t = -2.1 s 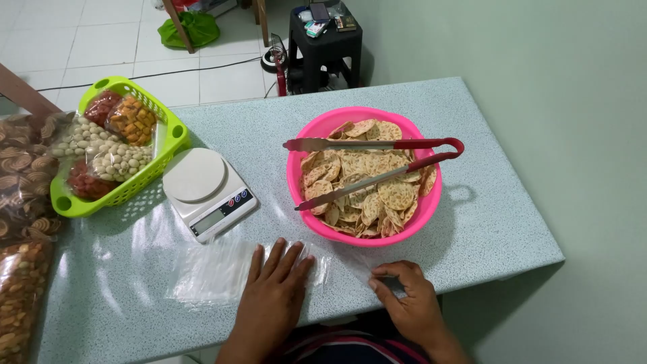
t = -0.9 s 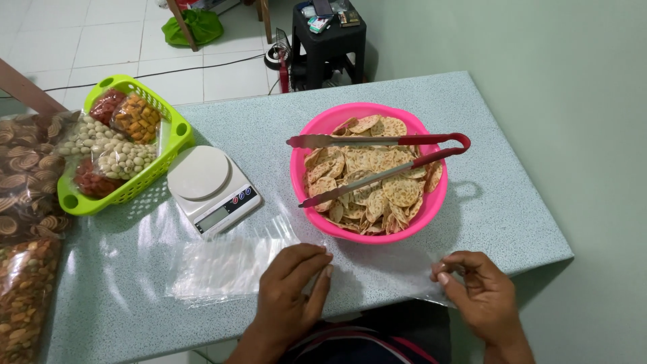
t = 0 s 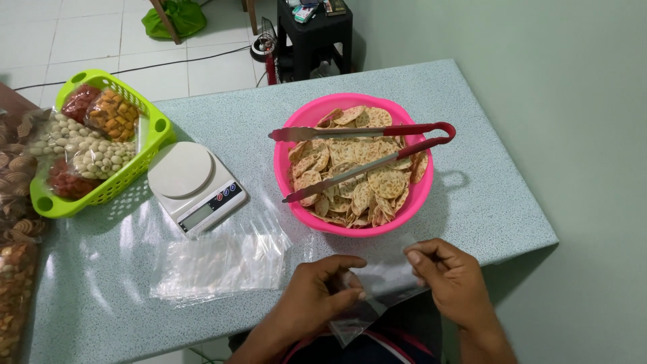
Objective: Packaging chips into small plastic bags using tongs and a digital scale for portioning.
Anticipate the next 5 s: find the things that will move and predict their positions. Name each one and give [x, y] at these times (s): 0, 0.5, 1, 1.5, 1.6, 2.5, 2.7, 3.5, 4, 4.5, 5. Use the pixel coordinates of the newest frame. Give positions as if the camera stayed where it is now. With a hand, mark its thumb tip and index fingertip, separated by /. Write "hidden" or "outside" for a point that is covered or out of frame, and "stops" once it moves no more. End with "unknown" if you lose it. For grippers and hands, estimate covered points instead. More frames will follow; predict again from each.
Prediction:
small clear plastic bag: [379, 288] [369, 289] [365, 286] [359, 283] [358, 282] [358, 277] [360, 277] [358, 283] [355, 287] [321, 299] [217, 207]
left hand: [362, 296]/[366, 266] [324, 263]/[317, 238] [365, 280]/[368, 245] [357, 277]/[350, 256] [358, 276]/[351, 256] [356, 277]/[351, 252] [357, 277]/[351, 253] [349, 286]/[364, 254] [347, 294]/[346, 289] [304, 297]/[307, 292] [184, 207]/[188, 199]
right hand: [412, 257]/[407, 255] [412, 295]/[412, 301] [375, 282]/[374, 274] [377, 288]/[375, 283] [376, 283]/[377, 289] [375, 283]/[371, 275] [375, 281]/[374, 276] [371, 288]/[367, 280] [367, 297]/[361, 290] [393, 189]/[387, 131] [380, 174]/[366, 136]

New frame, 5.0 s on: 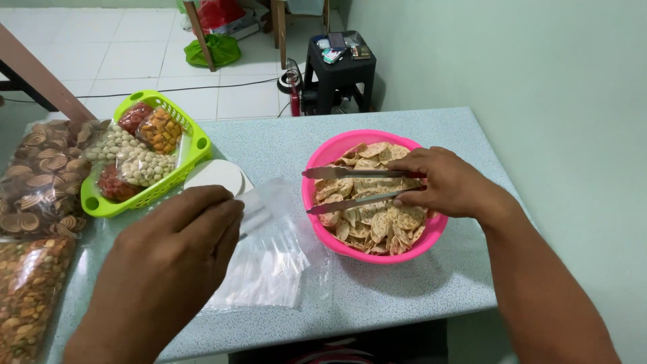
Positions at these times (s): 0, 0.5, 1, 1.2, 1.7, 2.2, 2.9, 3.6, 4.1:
metal tongs with red handle: [389, 184] [408, 254] [373, 317] [369, 325] [387, 302] [533, 275] [497, 220] [520, 255] [510, 277]
pink bowl of chips: [376, 196] [376, 196] [376, 196] [376, 196] [376, 196] [376, 196] [374, 195] [343, 208] [342, 209]
small clear plastic bag: [263, 217] [328, 267] [348, 291] [335, 294] [331, 290] [325, 276] [312, 265] [285, 283] [314, 298]
left hand: [237, 215]/[240, 208] [339, 289]/[330, 265] [346, 312]/[349, 311] [343, 315]/[345, 319] [345, 305]/[350, 304] [344, 311]/[348, 307] [317, 218]/[318, 224] [276, 238]/[279, 249] [333, 318]/[326, 317]
right hand: [399, 204]/[387, 169] [407, 280]/[415, 239] [406, 340]/[388, 288] [437, 319]/[398, 291] [386, 337]/[404, 275] [534, 288]/[576, 279] [501, 219]/[504, 214] [509, 255]/[525, 241] [477, 266]/[507, 259]

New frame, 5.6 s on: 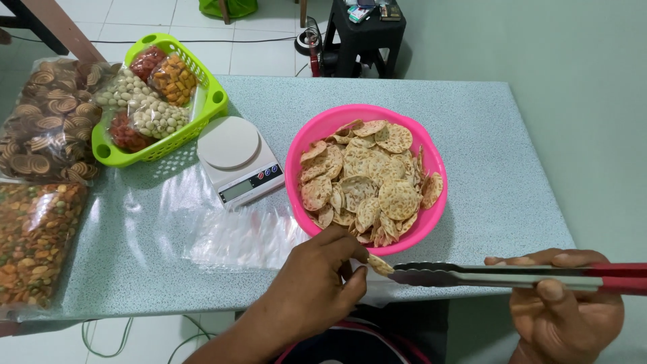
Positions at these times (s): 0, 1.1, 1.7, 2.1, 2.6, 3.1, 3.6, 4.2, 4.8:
metal tongs with red handle: [541, 277] [533, 283] [552, 265] [563, 281] [553, 293] [541, 303] [534, 299] [580, 237] [565, 224]
round chip: [380, 265] [375, 267] [372, 271] [373, 277] hidden hidden hidden hidden hidden
round chip: hidden [399, 222] [395, 225] [397, 249] [377, 267] [373, 270] [369, 276] [368, 267] [370, 268]
left hand: [361, 272]/[368, 263] [356, 275]/[373, 252] [355, 273]/[372, 254] [353, 278]/[373, 256] [361, 278]/[373, 255] [365, 279]/[382, 251] [366, 287]/[383, 261] [350, 284]/[374, 256] [356, 282]/[377, 256]
right hand: [540, 281]/[557, 260] [492, 276]/[534, 263] [548, 262]/[576, 253] [576, 282]/[603, 274] [550, 296]/[583, 275] [508, 305]/[541, 280] [502, 303]/[531, 276] [574, 244]/[629, 224] [514, 204]/[548, 199]

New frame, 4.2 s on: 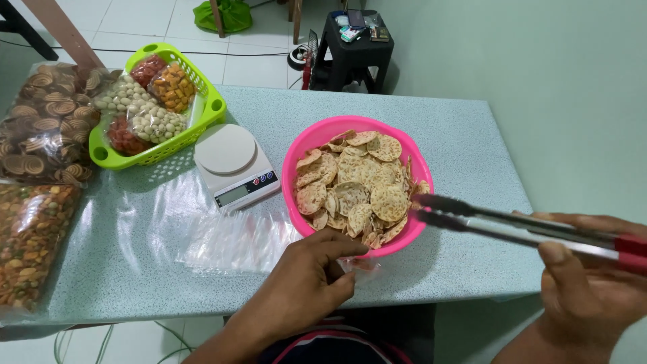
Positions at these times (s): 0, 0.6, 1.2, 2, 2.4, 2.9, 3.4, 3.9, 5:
metal tongs with red handle: [551, 233] [538, 221] [557, 256] [529, 232] [531, 254] [524, 254] [524, 269] [523, 260] hidden
small clear plastic bag: [361, 268] [364, 269] [368, 266] [378, 266] [376, 259] [374, 281] [372, 288] [364, 271] [368, 243]
round chip: hidden [419, 185] [391, 248] [389, 265] [383, 258] [379, 284] [374, 288] [368, 272] hidden
left hand: [345, 279]/[367, 253] [352, 276]/[370, 253] [366, 270]/[373, 247] [372, 281]/[382, 246] [372, 277]/[378, 235] [364, 290]/[380, 244] [359, 283]/[378, 230] [370, 280]/[379, 235] [367, 259]/[379, 220]
right hand: [546, 239]/[591, 220] [494, 204]/[523, 199] [595, 257]/[603, 233] [534, 218]/[542, 220] [536, 239]/[556, 254] [525, 242]/[532, 247] [520, 255]/[537, 250] [517, 246]/[536, 250] unknown

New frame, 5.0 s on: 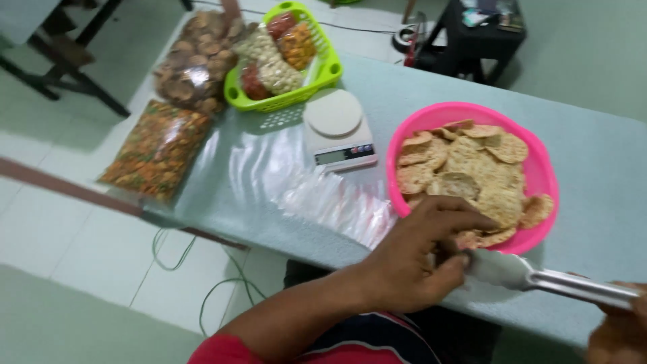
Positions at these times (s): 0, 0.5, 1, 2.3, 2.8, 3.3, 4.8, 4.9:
metal tongs with red handle: hidden hidden hidden outside outside [630, 305] [530, 255] [534, 257]
small clear plastic bag: [467, 246] [450, 238] [469, 244] [470, 272] [462, 274] [462, 269] [446, 244] [446, 245]
left hand: [459, 262]/[488, 225] [437, 247]/[471, 215] [464, 255]/[498, 227] [436, 294]/[449, 273] [426, 294]/[434, 277] [426, 283]/[426, 267] [422, 266]/[429, 240] [420, 266]/[426, 241]

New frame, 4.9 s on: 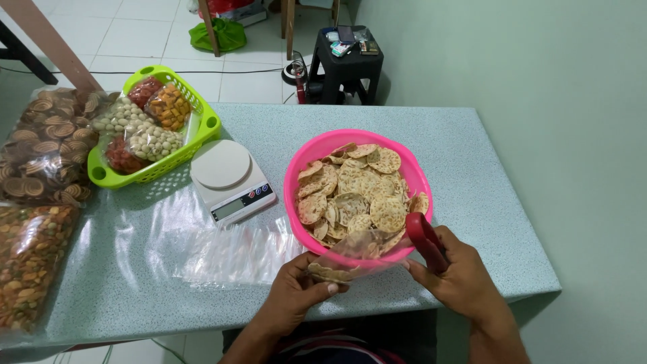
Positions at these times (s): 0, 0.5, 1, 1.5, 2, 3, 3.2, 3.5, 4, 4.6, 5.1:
metal tongs with red handle: [428, 245] [571, 275] [552, 222] [521, 205] [554, 217] [493, 241] [481, 242] [490, 249] [497, 196] [527, 209] [529, 269]
small clear plastic bag: [357, 260] [369, 277] [366, 284] [364, 286] [366, 274] [362, 279] [360, 275] [355, 283] [365, 282] [361, 273] [352, 269]
round chip: [388, 213] [388, 213] [388, 213] [389, 217] [407, 215] [348, 280] [339, 280] [337, 286] [336, 287] [335, 283] [333, 282]
round chip: hidden hidden hidden hidden hidden [375, 195] [375, 195] [375, 195] [380, 198] [384, 199] [384, 245]
left hand: [338, 289]/[339, 262] [342, 298]/[342, 281] [340, 299]/[339, 280] [340, 299]/[340, 277] [342, 293]/[345, 272] [341, 297]/[343, 272] [337, 296]/[342, 271] [339, 303]/[342, 280] [340, 303]/[342, 279] [339, 299]/[343, 275] [337, 299]/[343, 270]
right hand: [408, 267]/[415, 242] [631, 258]/[624, 247] [515, 216]/[546, 207] [492, 195]/[503, 199] [538, 203]/[552, 209] [461, 238]/[489, 226] [444, 240]/[474, 229] [461, 257]/[491, 227] [466, 187]/[492, 183] [525, 197]/[565, 204] [565, 270]/[557, 263]

